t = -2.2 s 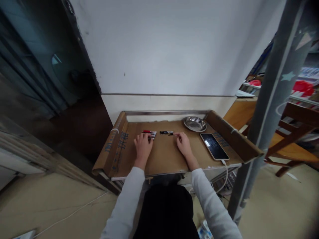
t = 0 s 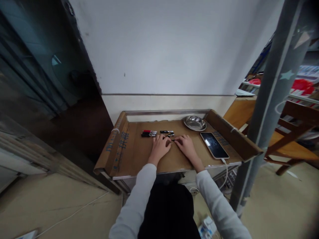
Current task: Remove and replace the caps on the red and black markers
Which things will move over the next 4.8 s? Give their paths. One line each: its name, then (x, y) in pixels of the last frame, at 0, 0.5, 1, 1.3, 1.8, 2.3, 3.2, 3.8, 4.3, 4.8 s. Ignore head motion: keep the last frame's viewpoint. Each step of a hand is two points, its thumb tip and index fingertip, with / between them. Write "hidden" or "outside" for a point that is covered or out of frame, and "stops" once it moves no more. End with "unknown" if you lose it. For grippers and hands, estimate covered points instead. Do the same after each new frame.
black marker: (148, 135) (148, 135) (148, 135) (151, 137) (168, 143) (170, 140) (168, 138) stops
black marker: (149, 133) (149, 133) (149, 133) (149, 133) (149, 133) (149, 133) (149, 133) (149, 133) (152, 138) (157, 137)
left hand: (170, 144)/(171, 142) (165, 138)/(165, 136) (151, 137)/(151, 134) (148, 139)/(148, 135) (164, 145)/(165, 142) (170, 139)/(168, 133) (164, 141)/(166, 138) (168, 143)/(170, 140) (159, 139)/(160, 135) (156, 140)/(156, 137)
right hand: (176, 141)/(175, 139) (189, 139)/(194, 134) (205, 144)/(224, 143) (206, 144)/(222, 143) (179, 135)/(175, 136) (171, 140)/(170, 140) (169, 144)/(166, 142) (177, 143)/(175, 142) (178, 140)/(178, 140) (176, 139)/(173, 137)

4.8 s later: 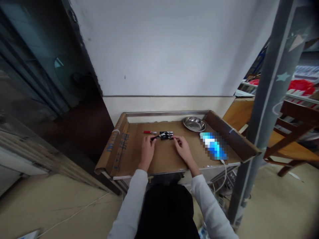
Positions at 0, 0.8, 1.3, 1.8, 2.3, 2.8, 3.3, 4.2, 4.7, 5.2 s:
red marker: (150, 132) (150, 132) (150, 132) (150, 132) (150, 132) (152, 132) (165, 142) (157, 136) (165, 144) (165, 143)
black marker: (156, 137) (167, 140) stops
left hand: (155, 140)/(156, 138) (164, 139)/(162, 135) (166, 144)/(166, 144) (165, 146)/(168, 143) (165, 141)/(165, 140) (153, 133)/(153, 128) (167, 144)/(168, 139) (158, 137)/(157, 135) (164, 147)/(166, 145) (165, 146)/(166, 143)
right hand: (175, 140)/(172, 138) (171, 141)/(168, 141) (176, 141)/(175, 138) (171, 147)/(170, 144) (175, 141)/(174, 141) (179, 139)/(178, 138) (172, 138)/(168, 137) (172, 140)/(169, 138) (169, 142)/(169, 140) (168, 146)/(166, 144)

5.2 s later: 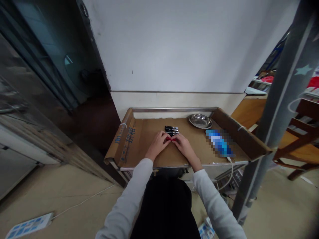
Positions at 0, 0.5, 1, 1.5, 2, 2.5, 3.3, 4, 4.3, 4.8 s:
red marker: (170, 139) (171, 139) (172, 139) (172, 139) (172, 139) (172, 139) (171, 138) (171, 138) (172, 136) (171, 132)
left hand: (170, 141)/(171, 139) (171, 140)/(170, 137) (159, 133)/(153, 129) (159, 133)/(153, 129) (159, 134)/(159, 132) (169, 141)/(171, 139) (166, 128)/(167, 126) (170, 131)/(171, 128) (174, 137)/(173, 133) (172, 133)/(171, 132)
right hand: (173, 141)/(171, 140) (179, 138)/(177, 134) (187, 138)/(188, 135) (187, 137)/(188, 135) (187, 137)/(187, 135) (178, 140)/(174, 139) (178, 130)/(175, 127) (174, 132)/(170, 130) (177, 131)/(174, 130) (179, 130)/(177, 129)

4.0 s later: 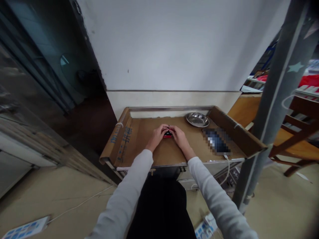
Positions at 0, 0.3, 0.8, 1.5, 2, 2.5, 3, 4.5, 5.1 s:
red marker: (168, 136) (169, 134) (168, 131) (167, 129) (166, 132) (168, 135) (168, 136) stops
red marker cap: (174, 141) (174, 141) (174, 141) (174, 141) (174, 141) (174, 141) (174, 141) (167, 128) (167, 128)
left hand: (167, 130)/(168, 127) (171, 136)/(170, 132) (169, 132)/(168, 130) (168, 131)/(168, 129) (167, 133)/(168, 132) (169, 135)/(170, 134) (169, 136)/(172, 135) (165, 129)/(165, 127) (165, 128)/(164, 127)
right hand: (171, 131)/(167, 129) (174, 130)/(171, 129) (176, 129)/(174, 128) (173, 132)/(169, 130) (181, 130)/(176, 129) (181, 141)/(179, 139) (183, 143)/(180, 143) (171, 130)/(170, 130) (172, 130)/(170, 129)

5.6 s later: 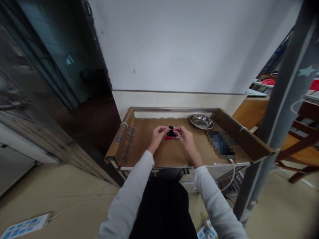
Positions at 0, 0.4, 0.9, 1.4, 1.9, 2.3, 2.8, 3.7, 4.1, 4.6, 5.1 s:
red marker: (171, 137) (171, 137) (171, 137) (171, 137) (172, 136) (171, 133) (171, 132) (154, 130) stops
red marker cap: (172, 129) (173, 129) (173, 130) (174, 132) (178, 134) (180, 133) (177, 133) hidden hidden hidden hidden
left hand: (169, 129)/(168, 128) (169, 129)/(169, 128) (169, 129)/(168, 127) (172, 131)/(172, 131) (175, 139)/(174, 135) (173, 135)/(173, 133) (173, 134)/(173, 132) (157, 130)/(158, 129) (167, 136)/(169, 135) stops
right hand: (176, 131)/(174, 131) (176, 131)/(175, 130) (175, 133)/(175, 131) (175, 134)/(174, 132) (179, 133)/(176, 132) (180, 133)/(177, 132) (178, 133)/(175, 131) (181, 137)/(177, 135) (177, 138)/(176, 136) stops

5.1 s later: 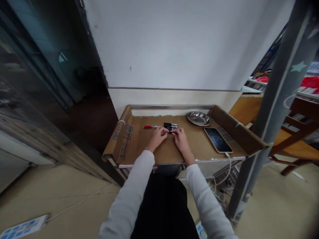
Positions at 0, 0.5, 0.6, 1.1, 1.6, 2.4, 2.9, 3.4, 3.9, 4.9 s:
black marker: (169, 131) (169, 130) (170, 131) (168, 132) (152, 129) stops
left hand: (167, 133)/(169, 132) (168, 133)/(170, 128) (169, 135)/(172, 128) (170, 134)/(170, 132) (159, 129)/(159, 127) (169, 132)/(171, 129) (170, 132)/(171, 132) (170, 133)/(171, 131) (171, 133)/(171, 132) (171, 130)/(172, 130)
right hand: (174, 133)/(170, 132) (173, 133)/(170, 132) (176, 132)/(173, 130) (177, 132)/(175, 131) (177, 134)/(173, 128) (180, 134)/(179, 132) (180, 134)/(180, 133) (181, 133)/(180, 132) (179, 133)/(178, 132) (178, 131)/(176, 129)

